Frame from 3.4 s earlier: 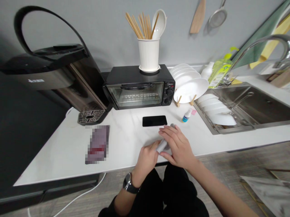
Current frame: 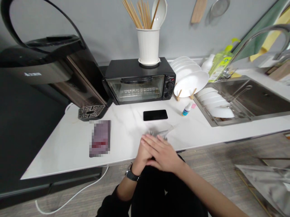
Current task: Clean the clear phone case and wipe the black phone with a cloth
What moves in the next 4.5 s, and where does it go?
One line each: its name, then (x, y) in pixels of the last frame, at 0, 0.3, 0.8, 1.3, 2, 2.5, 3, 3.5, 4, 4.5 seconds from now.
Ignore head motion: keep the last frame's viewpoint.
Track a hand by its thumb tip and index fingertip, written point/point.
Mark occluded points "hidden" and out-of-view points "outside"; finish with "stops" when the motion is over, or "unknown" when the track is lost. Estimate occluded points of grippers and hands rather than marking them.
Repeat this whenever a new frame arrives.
clear phone case: (163, 134) (163, 134) (161, 137) (160, 137) (160, 137) (159, 137) (161, 135) (162, 133) (159, 140) (161, 132)
grey cleaning cloth: (157, 134) (159, 134) (172, 126) (170, 127) (169, 129) (165, 130) (162, 131) (159, 132) (174, 123) (166, 131)
right hand: (152, 154)/(151, 133) (152, 154)/(152, 131) (154, 152)/(156, 127) (154, 145)/(158, 123) (152, 144)/(155, 122) (152, 135)/(152, 124) unknown

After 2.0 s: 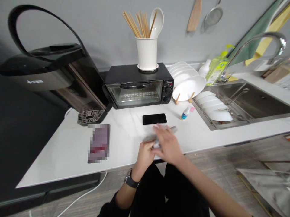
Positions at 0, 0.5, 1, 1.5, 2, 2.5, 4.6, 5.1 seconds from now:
clear phone case: (159, 142) (158, 141) (160, 140) (162, 138) (159, 144) (160, 137) (153, 155) (161, 158)
grey cleaning cloth: (168, 133) (164, 134) (161, 135) (158, 136) (173, 128) (165, 135) (182, 141) (186, 147)
right hand: (152, 149)/(154, 127) (151, 140)/(151, 129) unknown

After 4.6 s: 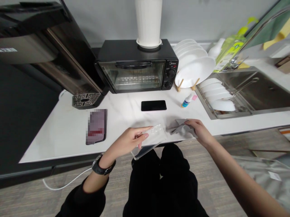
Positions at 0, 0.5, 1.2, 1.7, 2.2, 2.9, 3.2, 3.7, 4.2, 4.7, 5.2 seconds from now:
clear phone case: (149, 140) (157, 143) (155, 136) (154, 134) (159, 137) (160, 134) (162, 129) (165, 124) (154, 129) (159, 128) (156, 132)
grey cleaning cloth: (180, 128) (183, 134) (170, 133) (164, 131) (174, 129) (169, 121) (164, 124) (198, 115) (166, 125) (150, 128) (164, 131)
left hand: (148, 135)/(153, 129) (155, 139)/(159, 130) (155, 130)/(159, 124) (154, 129)/(157, 124) (157, 128)/(161, 124) (162, 122)/(164, 120) (164, 119)/(166, 118) (163, 128)/(165, 124) (155, 136)/(149, 116) (152, 138)/(151, 116) (153, 139)/(150, 115)
right hand: (184, 121)/(184, 126) (192, 124)/(195, 136) (170, 120)/(168, 128) (170, 123)/(170, 129) (170, 122)/(169, 130) (164, 125)/(164, 115) (162, 128)/(167, 111) (191, 117)/(185, 110) (151, 138)/(154, 125) (151, 148)/(152, 131) (158, 147)/(152, 134)

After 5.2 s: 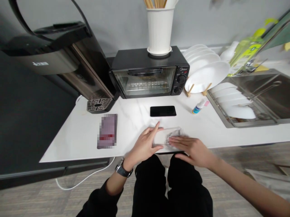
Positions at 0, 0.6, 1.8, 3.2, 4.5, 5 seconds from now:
grey cleaning cloth: (174, 137) (160, 141) (171, 134) (172, 140) (173, 141) (158, 141)
left hand: (162, 145)/(160, 120) (163, 146)/(162, 121) (163, 147)/(162, 120) (164, 151)/(164, 123) (165, 155)/(164, 125) (165, 153)/(163, 123)
right hand: (167, 154)/(161, 140) (168, 161)/(162, 143) (170, 154)/(164, 139) (172, 165)/(163, 143) (170, 164)/(161, 144) (168, 168)/(161, 142)

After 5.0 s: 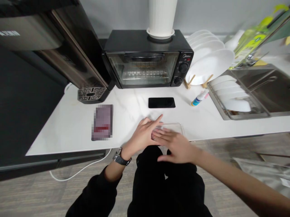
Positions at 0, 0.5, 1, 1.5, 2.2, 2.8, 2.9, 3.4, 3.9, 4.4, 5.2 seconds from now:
grey cleaning cloth: (158, 133) (175, 134) (161, 129) (159, 135) (166, 136) (166, 132) (159, 137) (178, 136) (158, 136) (173, 136) (165, 129)
left hand: (164, 145)/(163, 115) (163, 147)/(162, 115) (161, 145)/(161, 115) (162, 145)/(161, 114) (163, 146)/(163, 116) (163, 148)/(163, 120) (162, 147)/(163, 122) (163, 151)/(163, 121) stops
right hand: (168, 160)/(160, 134) (168, 153)/(161, 136) (161, 158)/(159, 132) (165, 158)/(158, 137) (169, 157)/(161, 139) (164, 157)/(161, 136) (161, 161)/(158, 140) (166, 153)/(163, 138) (160, 158)/(160, 138) (165, 151)/(160, 138) (164, 153)/(160, 136)

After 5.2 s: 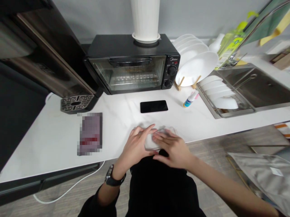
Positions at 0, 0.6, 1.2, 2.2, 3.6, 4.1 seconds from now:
clear phone case: (160, 138) (159, 140) (158, 138) (158, 133) hidden (155, 127)
grey cleaning cloth: (160, 136) (165, 136) (165, 133) (175, 130) (165, 123) (168, 132)
black phone with lilac back: (154, 106) (154, 106) (154, 106) (154, 106) (160, 131) (158, 132)
left hand: (158, 154)/(155, 126) (157, 156)/(156, 127) (155, 154)/(152, 122) (151, 146)/(154, 125) (153, 128)/(154, 123) (154, 144)/(144, 120)
right hand: (160, 162)/(155, 143) (162, 161)/(156, 144) (159, 161)/(153, 140) (181, 137)/(172, 134) (173, 129)/(164, 122) (164, 139)/(157, 128)

